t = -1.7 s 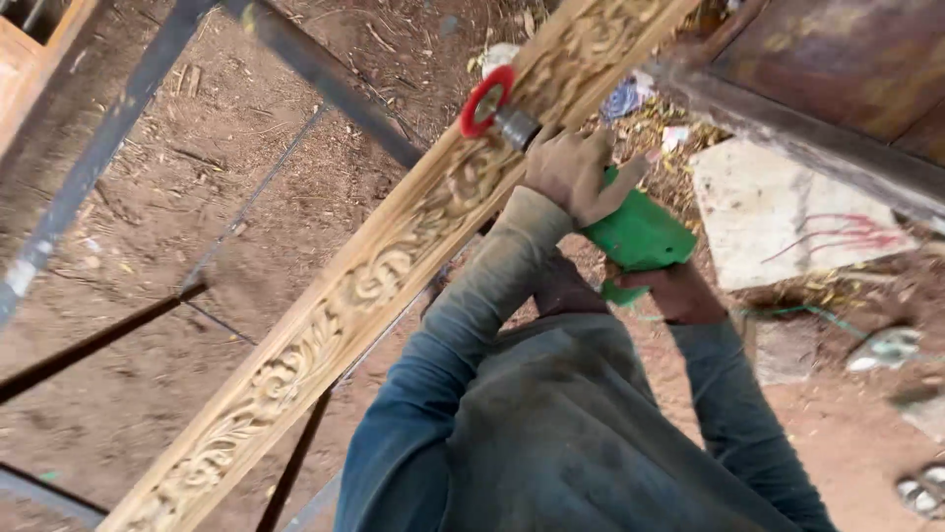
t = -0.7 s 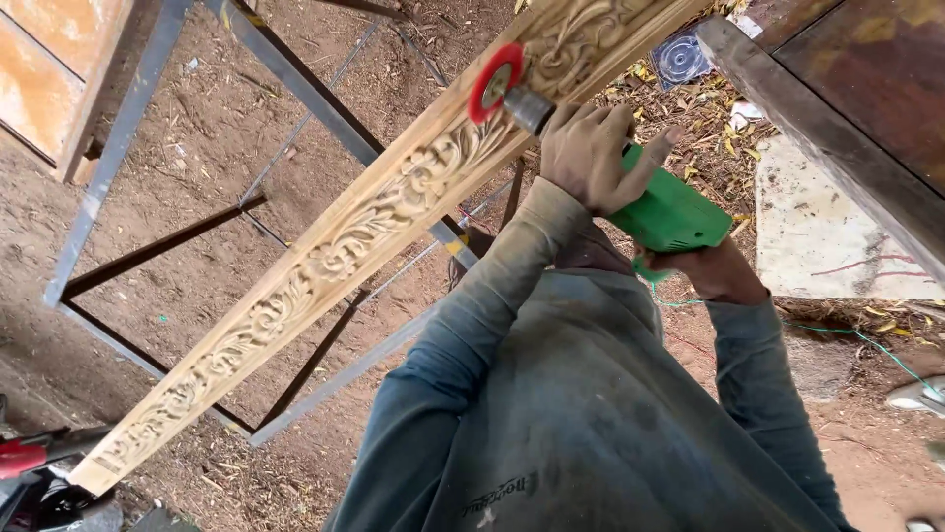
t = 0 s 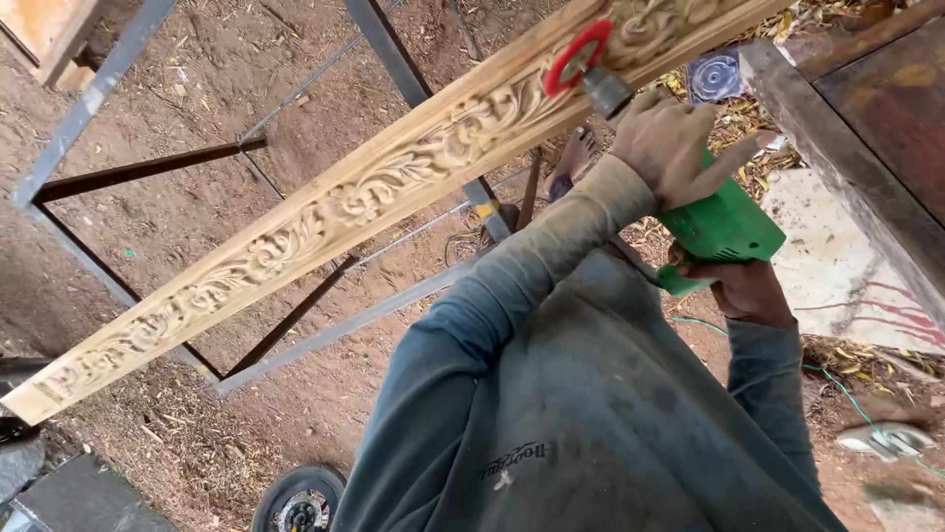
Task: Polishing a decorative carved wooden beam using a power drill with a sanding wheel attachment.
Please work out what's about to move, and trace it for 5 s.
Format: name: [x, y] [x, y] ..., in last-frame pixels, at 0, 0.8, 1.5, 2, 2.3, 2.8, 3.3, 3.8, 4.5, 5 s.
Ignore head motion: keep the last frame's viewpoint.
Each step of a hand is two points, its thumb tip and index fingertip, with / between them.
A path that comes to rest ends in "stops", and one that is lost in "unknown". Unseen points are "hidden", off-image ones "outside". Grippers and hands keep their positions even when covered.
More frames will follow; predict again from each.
green power drill with red sanding wheel: [684, 177] [673, 177] [712, 150] [616, 163] [625, 150] [644, 154] [650, 155] [586, 228] [580, 227] [568, 225]
left hand: [754, 156]/[706, 141] [744, 160]/[685, 143] [735, 110]/[770, 64] [658, 122]/[617, 120] [677, 128]/[634, 117] [693, 148]/[651, 122] [697, 132]/[657, 116] [616, 238]/[587, 204] [598, 261]/[596, 211] [578, 260]/[572, 217]
right hand: [685, 273]/[685, 239] [681, 267]/[683, 233] [757, 233]/[737, 186] [669, 250]/[661, 202] [645, 252]/[650, 206] [637, 254]/[641, 220] [666, 246]/[670, 205] [594, 299]/[601, 264] [570, 304]/[587, 282] [569, 306]/[589, 277]

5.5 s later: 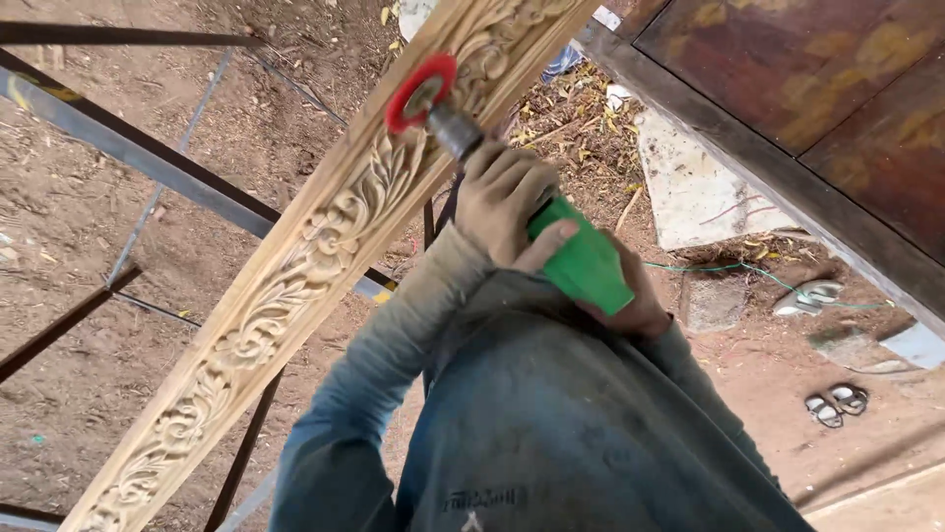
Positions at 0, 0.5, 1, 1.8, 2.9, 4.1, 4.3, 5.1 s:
green power drill with red sanding wheel: [532, 214] [580, 155] [606, 152] [604, 167] [568, 201] [572, 210] [569, 210] [586, 196]
left hand: [570, 233]/[554, 179] [629, 144]/[599, 107] [657, 144]/[617, 112] [658, 162]/[619, 127] [609, 242]/[577, 176] [622, 246]/[584, 197] [620, 250]/[578, 198] [623, 224]/[588, 167]
right hand: [572, 294]/[578, 251] [604, 254]/[611, 213] [623, 261]/[627, 233] [624, 269]/[627, 237] [574, 301]/[596, 267] [566, 307]/[568, 290] [561, 308]/[560, 289] [612, 282]/[624, 238]

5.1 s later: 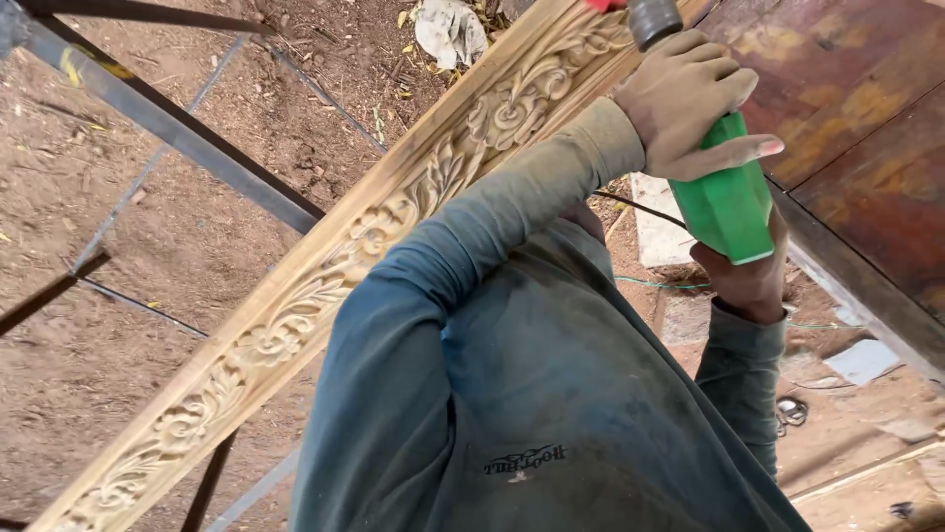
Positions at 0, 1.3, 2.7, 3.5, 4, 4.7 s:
green power drill with red sanding wheel: [703, 140] [701, 139] [683, 163] [683, 162] [670, 162] [671, 166]
left hand: [767, 153]/[726, 101] [762, 134]/[732, 76] [746, 169]/[707, 123] [745, 164]/[707, 121] [736, 171]/[697, 132] [744, 166]/[703, 124]
right hand: [698, 243]/[720, 198] [719, 237]/[727, 181] [681, 261]/[699, 212] [673, 266]/[696, 223] [671, 266]/[695, 211] [664, 267]/[715, 215]

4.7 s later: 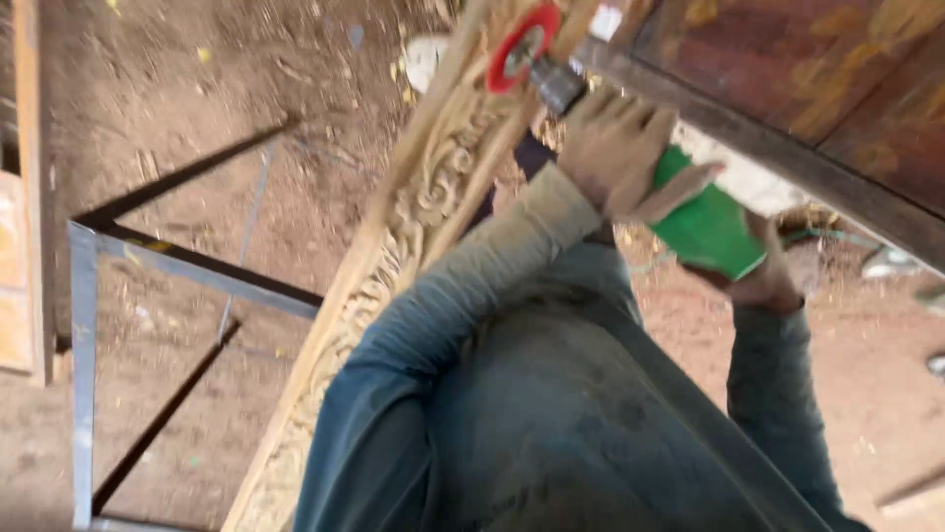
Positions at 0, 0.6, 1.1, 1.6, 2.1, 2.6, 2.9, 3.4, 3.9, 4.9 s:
green power drill with red sanding wheel: [650, 174] [650, 187] [639, 193] [632, 203] [627, 194] [672, 176] [642, 163] [625, 187] [611, 172] [606, 178]
left hand: [714, 179]/[662, 134] [719, 177]/[648, 158] [703, 172]/[631, 168] [705, 172]/[632, 184] [714, 171]/[637, 160] [771, 153]/[689, 156] [739, 166]/[665, 149] [707, 195]/[654, 154] [689, 184]/[636, 152] [681, 203]/[641, 165]
right hand: [683, 269]/[724, 204] [673, 279]/[678, 224] [663, 279]/[664, 234] [661, 280]/[653, 251] [631, 282]/[631, 247] [664, 274]/[662, 236] [615, 264]/[620, 239] [617, 279]/[623, 247] [610, 269]/[620, 241] [611, 276]/[623, 219]

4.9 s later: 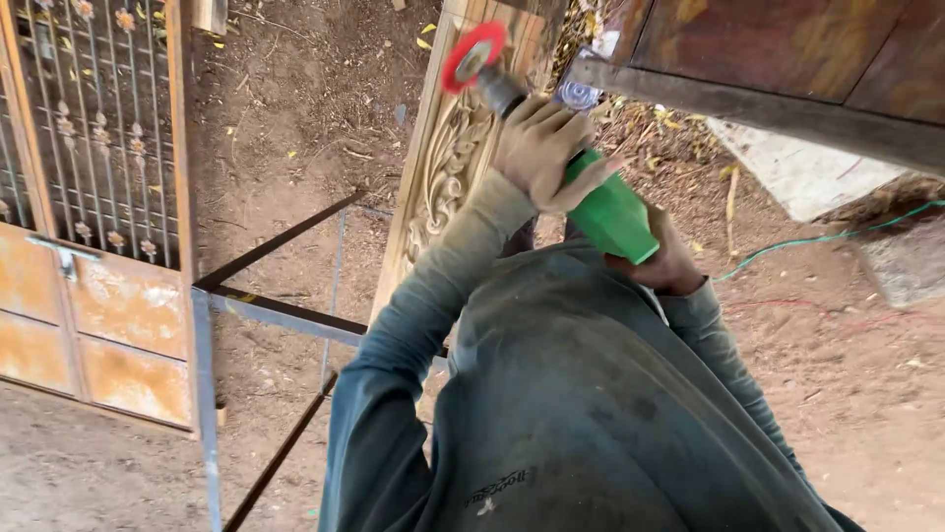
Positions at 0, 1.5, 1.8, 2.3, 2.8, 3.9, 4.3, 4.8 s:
green power drill with red sanding wheel: [569, 170] [639, 60] [642, 84] [635, 131] [719, 5] [692, 85] [678, 24] outside
left hand: [623, 169]/[585, 149] [665, 9]/[609, 23] [661, 42]/[619, 69] [619, 97]/[604, 115] outside [634, 97]/[633, 84] [616, 24]/[618, 23] outside
right hand: [609, 256]/[605, 203] [736, 84]/[699, 70] [742, 87]/[696, 72] [745, 90]/[671, 90] outside [850, 50]/[771, 30] outside outside

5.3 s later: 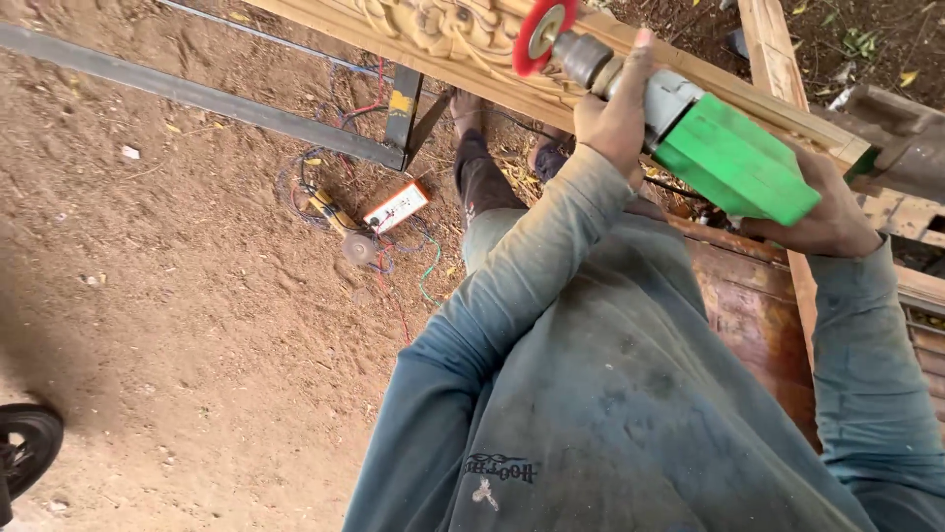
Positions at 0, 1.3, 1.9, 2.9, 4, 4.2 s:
green power drill with red sanding wheel: [682, 126] [696, 131] [712, 123] [701, 54] [612, 86] [622, 78]
left hand: [643, 46]/[652, 66] [716, 61]/[717, 64] [740, 65]/[745, 75] outside [602, 22]/[608, 22] [611, 9]/[620, 10]
right hand: [737, 220]/[742, 137] [675, 242]/[736, 173] [672, 235]/[733, 180] [707, 168]/[752, 88] [630, 202]/[666, 114] [648, 200]/[680, 121]

